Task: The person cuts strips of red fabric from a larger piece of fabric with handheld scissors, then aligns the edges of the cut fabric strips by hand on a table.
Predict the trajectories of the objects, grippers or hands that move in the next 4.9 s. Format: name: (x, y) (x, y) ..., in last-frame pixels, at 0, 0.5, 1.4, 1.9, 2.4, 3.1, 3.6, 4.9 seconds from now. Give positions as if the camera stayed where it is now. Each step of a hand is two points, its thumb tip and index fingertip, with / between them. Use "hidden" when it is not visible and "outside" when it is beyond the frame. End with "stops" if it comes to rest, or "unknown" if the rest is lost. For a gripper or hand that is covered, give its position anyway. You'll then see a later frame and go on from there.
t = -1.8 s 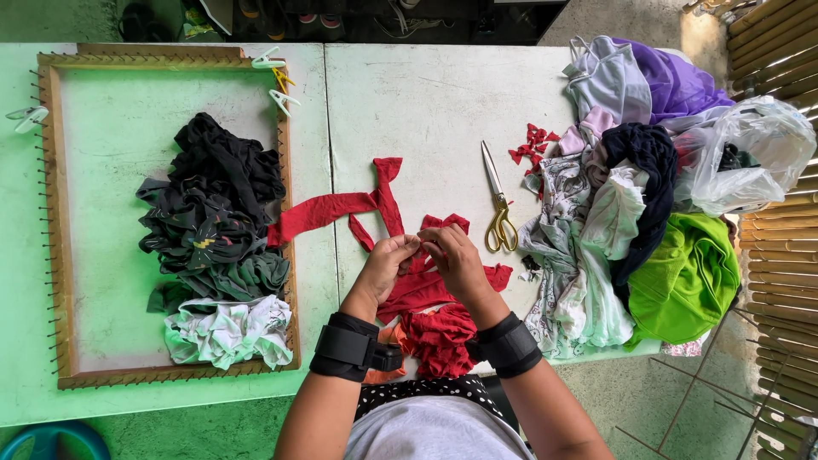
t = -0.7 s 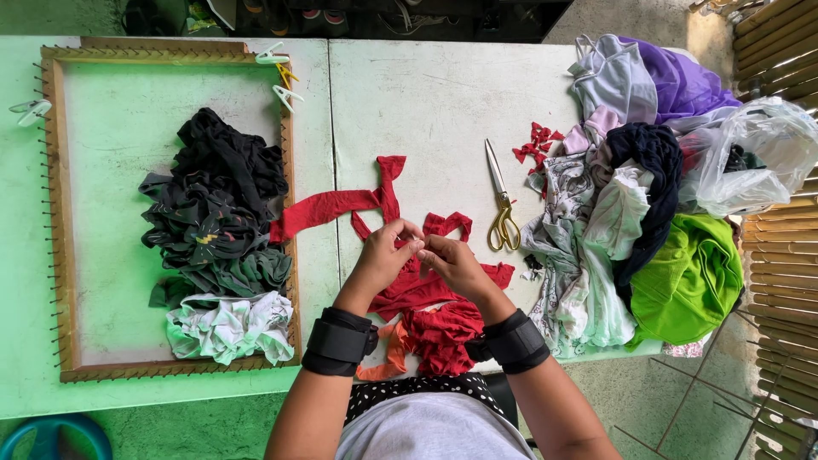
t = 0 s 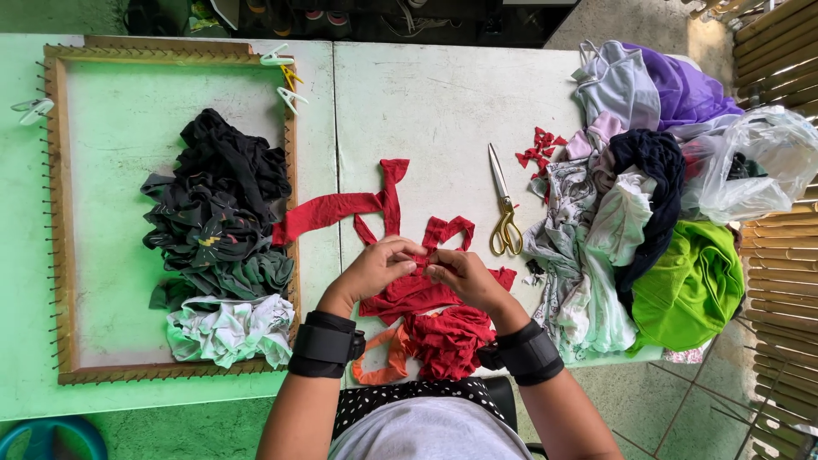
gold-handled scissors: (504, 206) (504, 206) (503, 206) (506, 204) (442, 200) (451, 210) (435, 241) (443, 202)
left hand: (415, 262)/(420, 264) (429, 267)/(431, 267) (399, 253)/(398, 247) (401, 231)/(402, 227) (420, 239)/(411, 226) (410, 225)/(409, 223) (411, 221)/(411, 219) (418, 245)/(428, 228)
right hand: (428, 270)/(431, 274) (432, 269)/(436, 268) (499, 244)/(505, 234) (502, 242)/(509, 219) (436, 247)/(460, 202) (447, 253)/(454, 216) (440, 291)/(443, 246) (426, 242)/(446, 207)

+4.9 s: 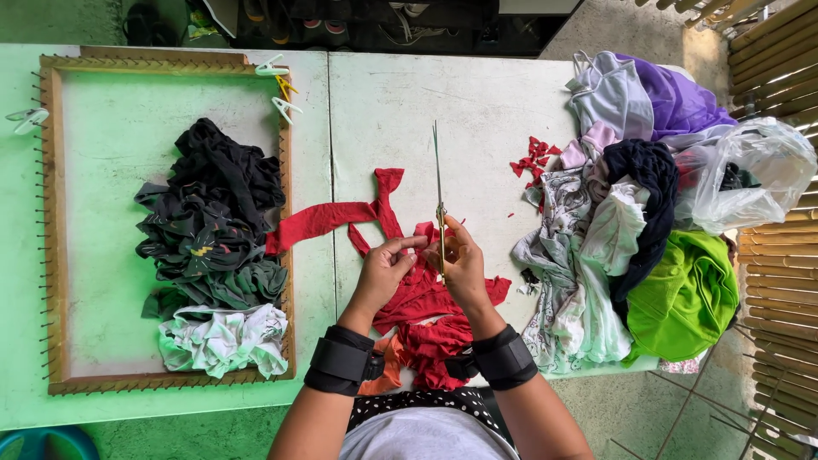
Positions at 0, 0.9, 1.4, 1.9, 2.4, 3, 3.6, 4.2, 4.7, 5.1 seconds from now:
gold-handled scissors: (441, 212) (449, 213) (438, 256) (438, 257) (479, 265) (497, 226) stops
long red fabric strip: (355, 212) (357, 209) (357, 213) (357, 213) (329, 217) (334, 218) (347, 225) (306, 228) (316, 234) (323, 234)
left hand: (416, 255)/(427, 239) (429, 253)/(432, 244) (408, 235)/(409, 228) (411, 237)/(410, 231) (236, 227)/(228, 228) (378, 250)/(380, 244) (424, 267)/(434, 265) (139, 205)/(140, 196) (420, 255)/(426, 238) (263, 221)/(275, 216)
right hand: (425, 252)/(444, 216) (437, 252)/(454, 218) (437, 298)/(442, 257) (438, 296)/(442, 262) (479, 303)/(486, 271) (493, 264)/(503, 232) (420, 279)/(418, 224) (476, 260)/(471, 264) (422, 256)/(421, 249) (446, 261)/(451, 270)

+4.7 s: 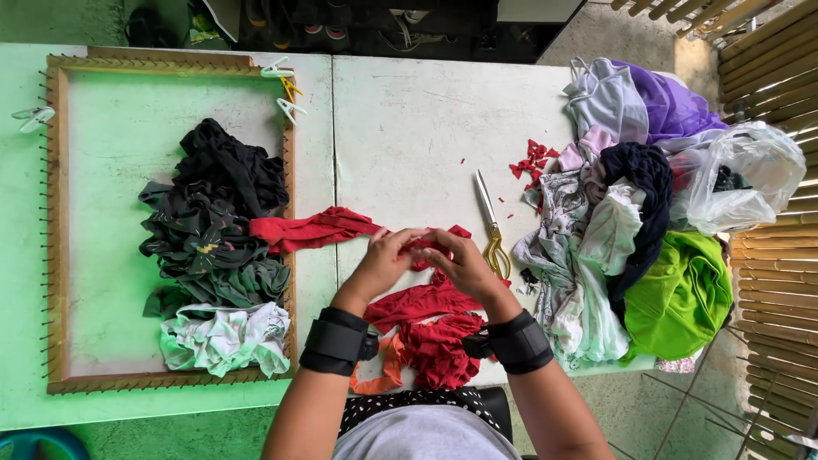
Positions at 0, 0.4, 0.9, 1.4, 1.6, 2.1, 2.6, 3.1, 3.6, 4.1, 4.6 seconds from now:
red fabric strip: (441, 244) (441, 244) (441, 244) (441, 244) (441, 244) (441, 244) (441, 244) (445, 250) (423, 266) (413, 261) (418, 253)
left hand: (421, 251)/(427, 234) (266, 217)/(279, 211) (282, 247)/(279, 227) (427, 248)/(423, 258) (418, 257)/(412, 262) (412, 252)/(431, 235) (404, 252)/(409, 267) (334, 239)/(340, 248) (401, 273)/(398, 267) (396, 272)/(385, 258) (408, 269)/(397, 266)
right hand: (424, 251)/(423, 244) (446, 257)/(451, 266) (426, 266)/(433, 268) (434, 263)/(429, 253) (446, 261)/(440, 252) (434, 261)/(430, 254) (458, 270)/(460, 265) (449, 288)/(450, 285) (449, 250)/(449, 241) (431, 264)/(424, 240) (422, 264)/(422, 235)

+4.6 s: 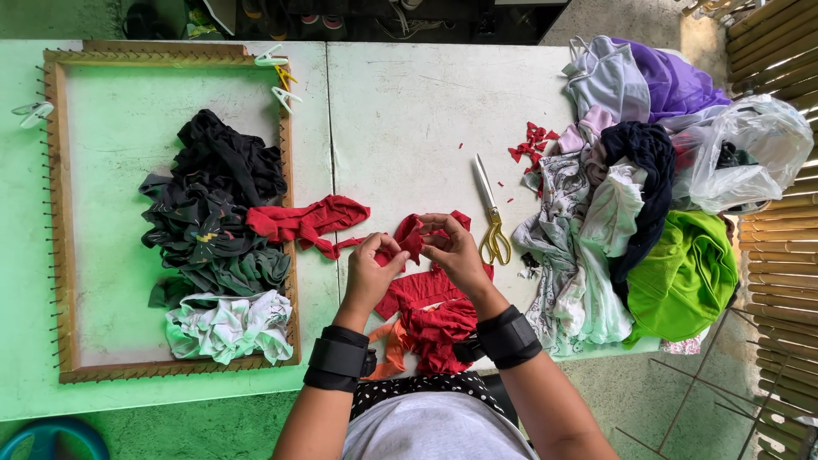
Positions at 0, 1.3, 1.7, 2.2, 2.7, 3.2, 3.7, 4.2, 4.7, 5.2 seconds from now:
red fabric strip: (415, 234) (450, 229) (449, 225) (453, 224) (453, 224) (434, 242) (456, 236) (443, 229) stops
left hand: (407, 253)/(396, 251) (412, 262)/(418, 258) (420, 259)/(418, 255) (412, 244)/(415, 253) (393, 229)/(411, 236) (426, 265)/(420, 245) (367, 269)/(360, 266) (451, 248)/(448, 229) (440, 244)/(441, 245) (440, 243)/(438, 239)
right hand: (421, 248)/(421, 219) (427, 258)/(420, 240) (421, 248)/(426, 242) (428, 254)/(428, 248) (421, 257)/(423, 263) (448, 237)/(445, 243) (517, 218)/(518, 219) (460, 240)/(458, 245) (454, 246)/(451, 245) (454, 240)/(451, 243)

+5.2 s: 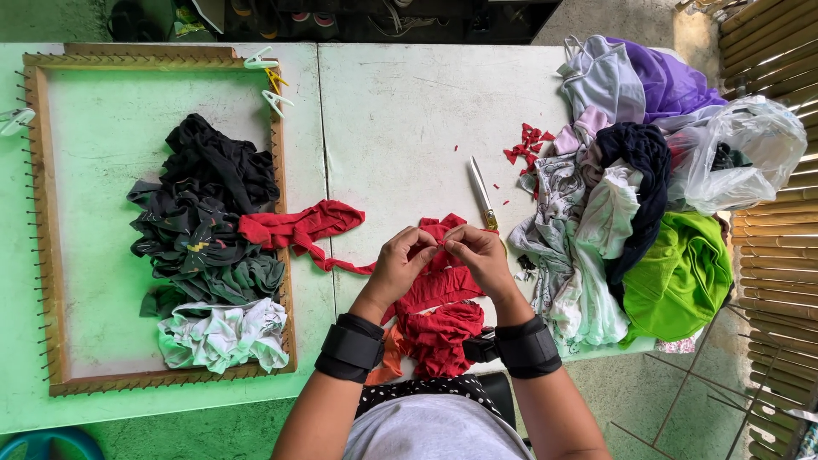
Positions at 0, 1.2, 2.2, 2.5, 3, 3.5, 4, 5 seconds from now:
left hand: (436, 248)/(434, 244) (425, 243)/(427, 240) (412, 240)/(417, 238) (412, 241)/(419, 239) (413, 242)/(419, 241) (424, 252)/(424, 246) stops
right hand: (450, 244)/(447, 247) (439, 241)/(440, 240) (426, 257)/(424, 239) (422, 253)/(420, 240) (424, 269)/(427, 262) (431, 247)/(429, 245) (428, 251)/(425, 239) (428, 255)/(427, 246)

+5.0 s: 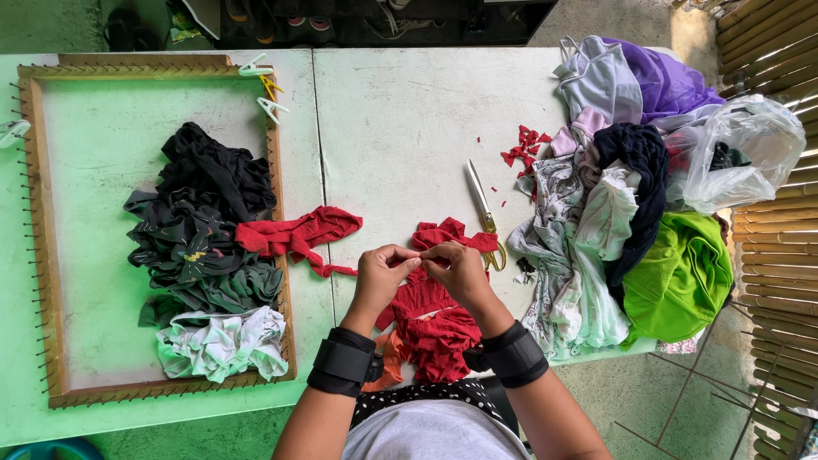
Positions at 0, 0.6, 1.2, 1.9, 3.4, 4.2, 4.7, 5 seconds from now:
red fabric strip: (447, 236) (444, 236) (445, 235) (440, 236) (448, 239) (447, 244) (409, 267) (409, 270)
left hand: (418, 261)/(419, 257) (417, 251)/(420, 257) (422, 256)/(420, 253) (418, 247)/(417, 247) (412, 265)/(413, 267) (411, 282)/(411, 289) (354, 255)/(350, 255) (360, 250)/(358, 247)
right hand: (425, 264)/(424, 255) (427, 259)/(425, 249) (428, 252)/(431, 247) (434, 256)/(438, 249) (433, 268)/(438, 276) (421, 283)/(436, 291) (446, 281)/(430, 255) (490, 262)/(489, 248)

